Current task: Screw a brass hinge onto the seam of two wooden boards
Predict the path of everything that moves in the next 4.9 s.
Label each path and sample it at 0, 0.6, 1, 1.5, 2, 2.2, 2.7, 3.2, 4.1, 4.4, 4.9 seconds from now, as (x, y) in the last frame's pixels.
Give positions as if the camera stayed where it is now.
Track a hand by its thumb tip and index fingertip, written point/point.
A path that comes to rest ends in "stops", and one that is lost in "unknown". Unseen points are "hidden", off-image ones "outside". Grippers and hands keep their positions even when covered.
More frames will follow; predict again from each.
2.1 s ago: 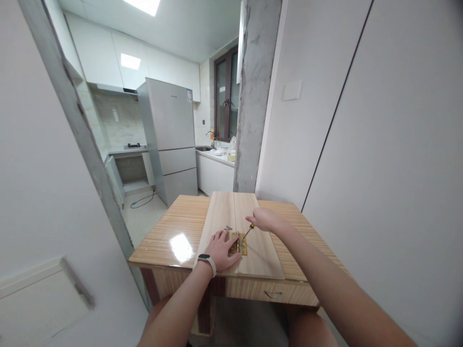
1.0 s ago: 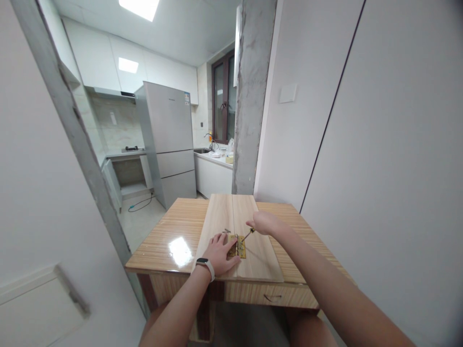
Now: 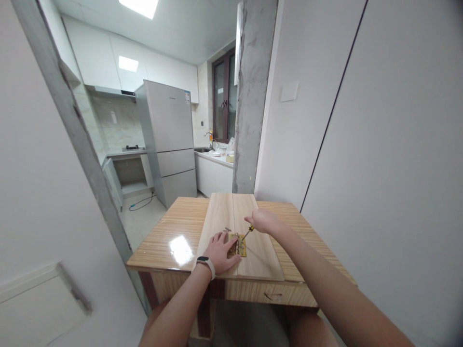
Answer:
right hand: (244, 219)/(254, 220) (250, 227)/(250, 225) (246, 218)/(255, 222) (250, 223)/(253, 224) (246, 222)/(256, 223) (249, 223)/(256, 224) (252, 232)/(251, 224) (249, 220)/(257, 223) (247, 220)/(257, 223) (250, 223)/(257, 225) (250, 229)/(257, 227)

